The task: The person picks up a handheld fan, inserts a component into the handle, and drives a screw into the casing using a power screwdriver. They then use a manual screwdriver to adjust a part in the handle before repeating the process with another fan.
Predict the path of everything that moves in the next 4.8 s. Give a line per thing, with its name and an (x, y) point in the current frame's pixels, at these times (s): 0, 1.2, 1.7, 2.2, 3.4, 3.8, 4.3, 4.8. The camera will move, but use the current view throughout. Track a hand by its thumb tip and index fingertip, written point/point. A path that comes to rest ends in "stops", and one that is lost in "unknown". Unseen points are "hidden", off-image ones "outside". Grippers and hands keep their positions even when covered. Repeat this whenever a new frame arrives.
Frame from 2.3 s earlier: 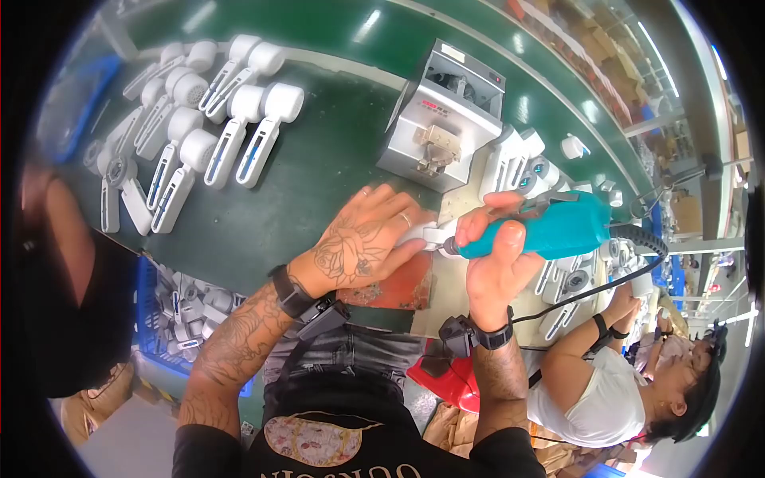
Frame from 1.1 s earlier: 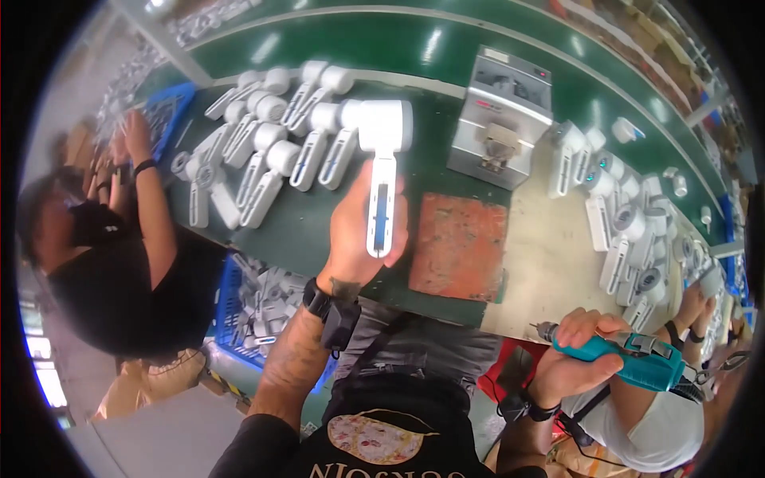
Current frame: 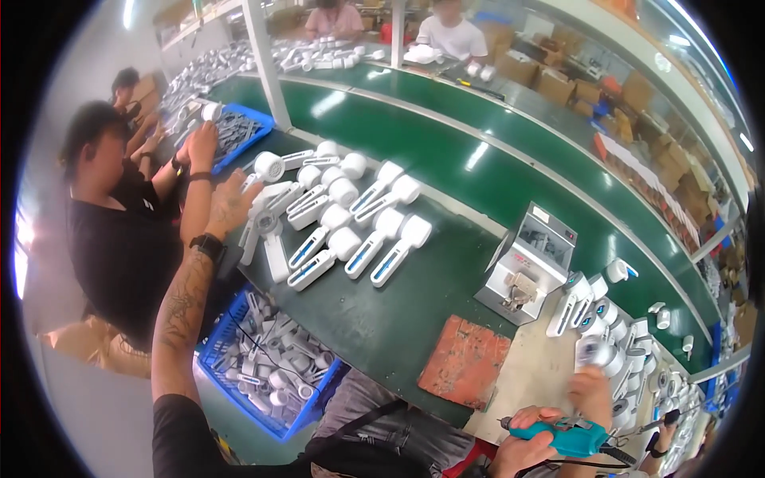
teal power screwdriver: (564, 437) (561, 432) (566, 467) (569, 463) (585, 405) (607, 318) (569, 268) (583, 331)
white handheld fan: hidden (397, 247) (560, 392) (564, 369) (513, 356) (506, 355) (499, 345) (500, 349)
left hand: (259, 187)/(245, 184) (407, 251)/(420, 241) (554, 417)/(555, 400) (552, 395)/(555, 393) (493, 369)/(500, 351) (496, 358)/(499, 343) (491, 368)/(501, 344) (493, 368)/(504, 344)
right hand: (548, 442)/(548, 411) (541, 433)/(539, 408) (550, 475)/(539, 442) (554, 470)/(544, 442) (575, 406)/(564, 379) (600, 308)/(576, 296) (552, 260)/(539, 262) (569, 322)/(556, 309)

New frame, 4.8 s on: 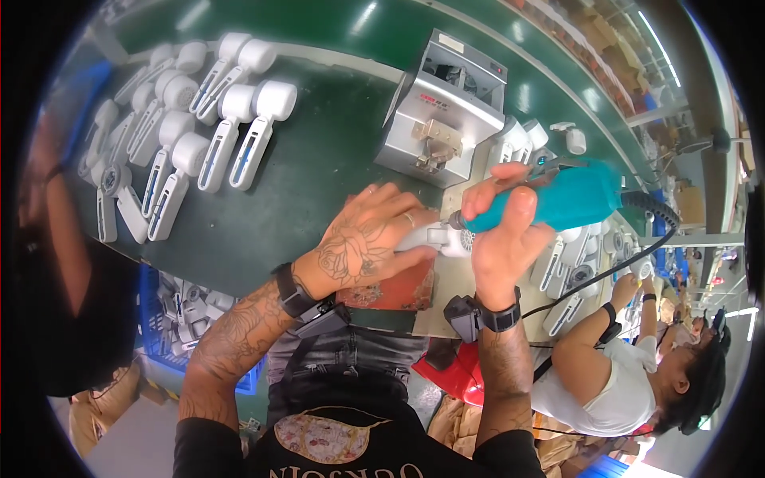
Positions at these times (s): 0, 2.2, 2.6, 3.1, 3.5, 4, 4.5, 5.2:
teal power screwdriver: (550, 203) (533, 236) (562, 347) (560, 372) (563, 363) (580, 291) (522, 106) (560, 212)
white handheld fan: (430, 238) (433, 252) (172, 119) (104, 134) stops
white handheld fan: hidden hidden hidden (522, 261) (506, 255) (438, 258) (419, 247) (435, 248)
left hand: (426, 255)/(432, 221) (417, 265)/(431, 238) (154, 139)/(151, 118) (517, 261)/(503, 252) (498, 267)/(490, 248) (432, 263)/(437, 242) (427, 265)/(433, 223) (424, 261)/(434, 225)
right hand: (530, 193)/(499, 170) (525, 235)/(497, 226) (549, 350)/(522, 307) (538, 390)/(522, 335) (542, 383)/(529, 325) (581, 304)/(534, 230) (490, 92)/(465, 96) (553, 209)/(508, 174)

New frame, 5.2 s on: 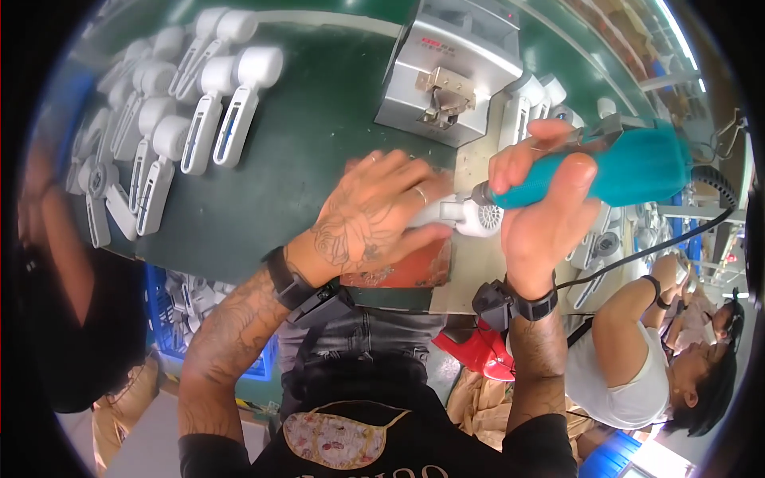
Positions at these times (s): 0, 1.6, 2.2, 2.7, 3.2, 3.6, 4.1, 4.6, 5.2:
teal power screwdriver: (598, 171) (601, 165) (581, 208) (558, 192) (589, 365) (587, 353) (586, 362) (625, 302) (542, 55)
white handheld fan: (449, 215) (448, 220) (445, 213) (431, 210) (155, 104) hidden hidden hidden hidden
white handheld fan: hidden hidden hidden hidden hidden (580, 239) (542, 221) (465, 222) (435, 200)
left hand: (438, 230)/(447, 189) (438, 230)/(452, 189) (432, 224)/(445, 187) (434, 222)/(444, 185) (166, 134)/(161, 101) (494, 139)/(499, 110) (539, 242)/(518, 209) (431, 215)/(430, 194) (436, 220)/(446, 178)
right hand: (593, 165)/(531, 125) (581, 150)/(534, 121) (547, 210)/(510, 175) (519, 207)/(497, 186) (572, 385)/(542, 328) (568, 378)/(541, 317) (564, 387)/(543, 327) (631, 321)/(582, 262) (502, 37)/(477, 45)

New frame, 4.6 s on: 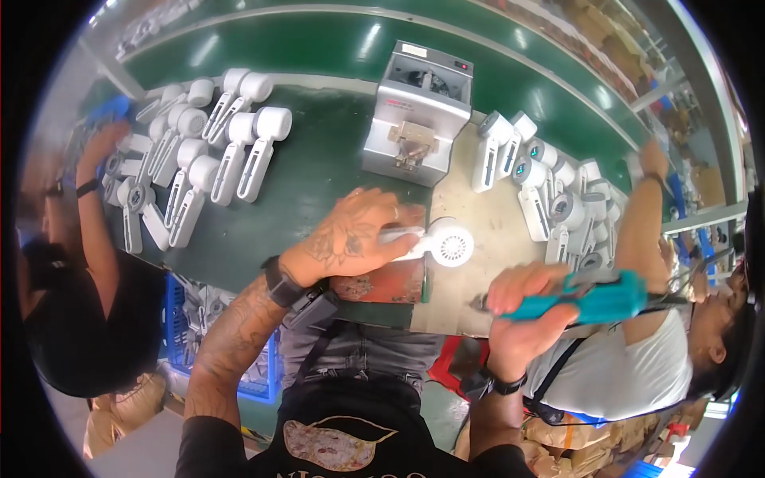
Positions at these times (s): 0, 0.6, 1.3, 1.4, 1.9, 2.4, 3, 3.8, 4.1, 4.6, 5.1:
teal power screwdriver: (576, 300) (475, 100) (515, 178) (514, 174) (486, 160) (477, 99) (516, 180) (608, 251) (531, 252) (545, 290) (543, 287)
white handheld fan: (423, 243) (403, 228) (409, 230) (409, 229) (408, 229) (403, 231) (414, 218) (339, 204) (118, 163) (112, 194) (112, 194)
white handheld fan: (489, 149) hidden hidden hidden hidden hidden hidden hidden hidden (504, 128) (517, 180)
left hand: (406, 244)/(406, 228) (412, 249)/(419, 214) (412, 247)/(415, 216) (413, 248)/(416, 217) (410, 247)/(415, 214) (408, 248)/(418, 211) (408, 229)/(418, 198) (348, 225)/(348, 199) (135, 170)/(120, 160) (498, 160)/(489, 146) (498, 198)/(492, 178)
right hand: (582, 317)/(529, 269) (440, 93)/(428, 102) (478, 164)/(462, 160) (481, 166)/(463, 159) (458, 153)/(444, 166) (440, 89)/(425, 107) (478, 166)/(463, 163) (646, 244)/(604, 201) (526, 248)/(501, 218) (518, 292)/(506, 262) (522, 291)/(511, 263)

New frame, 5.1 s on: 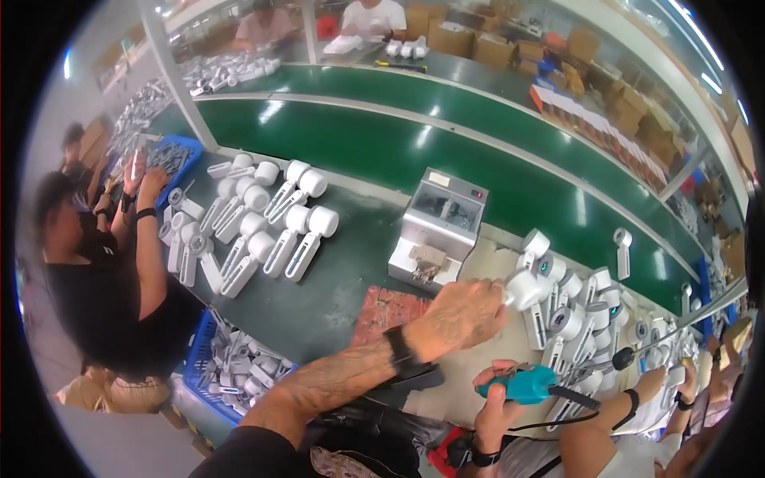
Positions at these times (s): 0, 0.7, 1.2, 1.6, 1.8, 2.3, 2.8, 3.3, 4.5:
teal power screwdriver: (520, 386) (509, 360) (473, 233) (495, 293) (492, 299) (487, 295) (469, 238) (486, 323) (503, 343)
white handheld fan: (504, 296) (427, 330) (419, 333) (427, 332) (424, 333) (425, 332) (419, 332) (424, 329) (426, 348)
left hand: (497, 309)/(493, 291) (420, 337)/(426, 316) (413, 347)/(423, 322) (419, 344)/(422, 319) (418, 345)/(417, 322) (417, 345)/(419, 324) (414, 345)/(422, 318) (411, 335)/(419, 313) (413, 359)/(425, 340)
right hand: (496, 387)/(499, 364) (506, 366)/(482, 335) (447, 226)/(443, 226) (461, 282)/(462, 275) (462, 289)/(464, 279) (458, 288)/(453, 294) (445, 226)/(442, 230) (458, 320)/(461, 296) (494, 340)/(475, 324)

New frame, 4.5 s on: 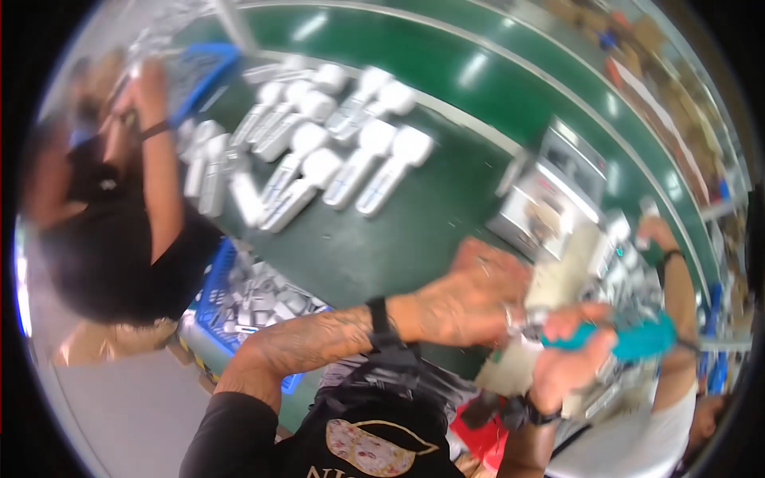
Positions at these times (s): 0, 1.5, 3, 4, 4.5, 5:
teal power screwdriver: (616, 338) (593, 432) (621, 295) (612, 208) (621, 320) (612, 309)
white handheld fan: hidden (564, 325) (515, 305) (507, 302) (517, 302) (516, 299)
left hand: (497, 330)/(520, 312) (553, 331)/(552, 316) (503, 317)/(512, 289) (505, 316)/(513, 287) (504, 308)/(517, 284) (504, 307)/(520, 284)
right hand: (611, 334)/(587, 309) (564, 434)/(565, 396) (604, 282)/(584, 260) (587, 187)/(571, 189) (607, 307)/(586, 277) (584, 305)/(567, 296)

